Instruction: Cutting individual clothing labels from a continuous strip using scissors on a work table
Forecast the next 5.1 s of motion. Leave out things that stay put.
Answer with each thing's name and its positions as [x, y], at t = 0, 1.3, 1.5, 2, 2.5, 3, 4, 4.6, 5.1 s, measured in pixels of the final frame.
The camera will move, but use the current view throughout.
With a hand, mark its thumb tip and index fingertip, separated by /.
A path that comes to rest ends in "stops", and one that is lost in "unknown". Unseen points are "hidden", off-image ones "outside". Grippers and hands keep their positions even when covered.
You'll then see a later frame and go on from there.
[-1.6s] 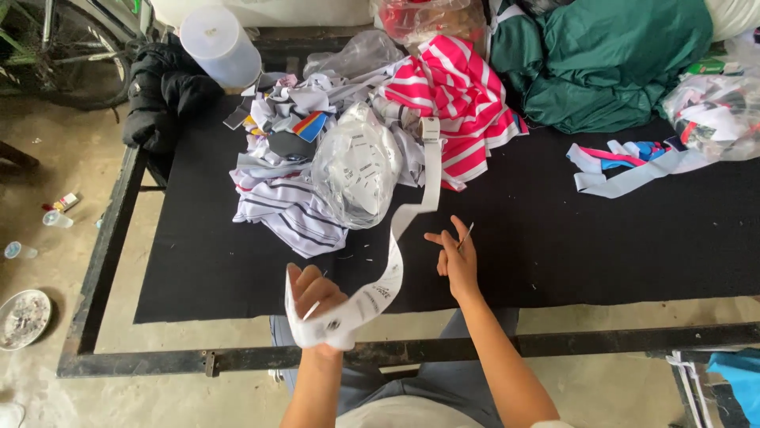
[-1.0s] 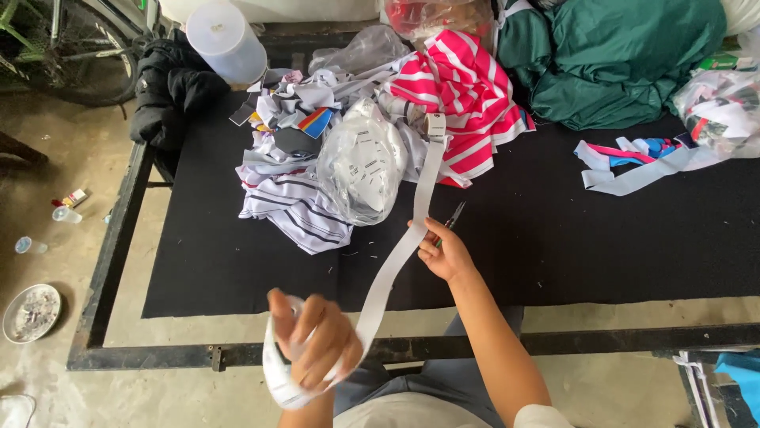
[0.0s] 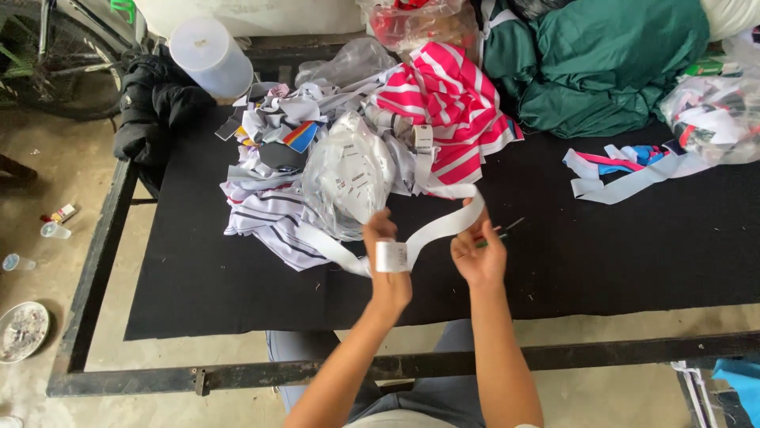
white printed label strip: [416, 241] [403, 260] [403, 257] [407, 242] [412, 268] [413, 274] [399, 260] [387, 260] [401, 258]
small thread snip scissors: [499, 233] [436, 257] [434, 260] [435, 258] [448, 251] [451, 250] [486, 250] [453, 250] [470, 231]
left hand: [383, 239]/[388, 213] [414, 227]/[409, 231] [409, 217]/[410, 220] [411, 251]/[417, 253] [407, 281]/[406, 282] [413, 268]/[395, 253] [414, 265]/[399, 247] [391, 239]/[397, 238] [407, 268]/[402, 262]
right hand: [488, 218]/[483, 199] [407, 266]/[412, 268] [406, 269]/[400, 262] [407, 266]/[407, 266] [421, 254]/[411, 251] [422, 250]/[413, 245] [468, 234]/[459, 236] [428, 251]/[411, 243] [447, 225]/[430, 209]

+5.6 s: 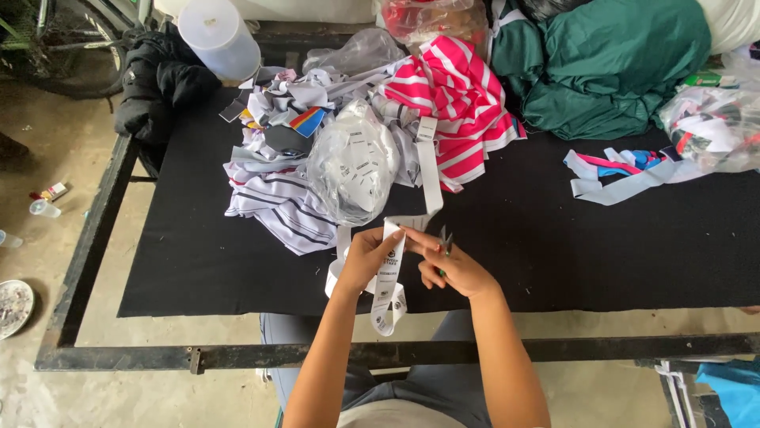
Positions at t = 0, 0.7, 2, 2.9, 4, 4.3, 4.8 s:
white printed label strip: [392, 252] [429, 231] [420, 248] [430, 238] [445, 237] [451, 229] [433, 221]
small thread snip scissors: [444, 247] [518, 198] [485, 240] hidden [568, 208] [594, 213] [498, 250]
left hand: [402, 237]/[401, 250] [402, 262]/[401, 269] [437, 271]/[424, 246] [360, 265]/[358, 271] [386, 274]/[391, 262] [364, 262]/[361, 258] [361, 241]/[356, 241]
right hand: [428, 248]/[409, 229] [482, 197]/[478, 179] [454, 250]/[423, 231] [525, 203]/[534, 190] [558, 186]/[540, 165] [586, 184]/[570, 168] [446, 231]/[448, 225]

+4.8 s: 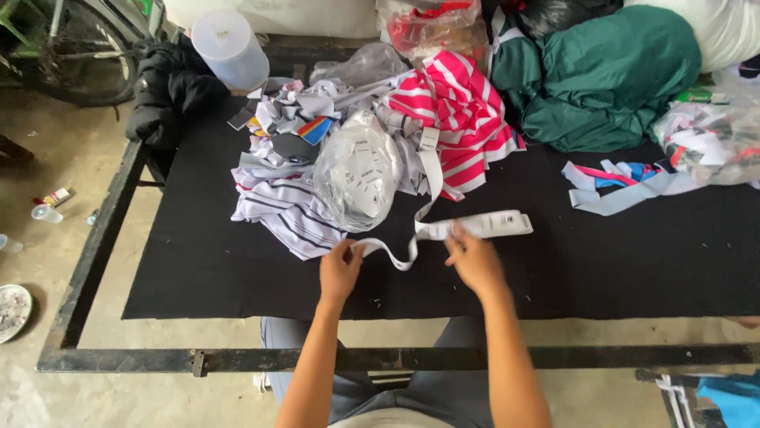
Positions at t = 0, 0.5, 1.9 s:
small thread snip scissors: [497, 259] [421, 287] [419, 287]
left hand: [363, 249]/[357, 249] [384, 255]/[385, 260] [388, 266]/[387, 272]
right hand: [446, 240]/[448, 235] [408, 278]/[402, 256] [410, 279]/[412, 254]

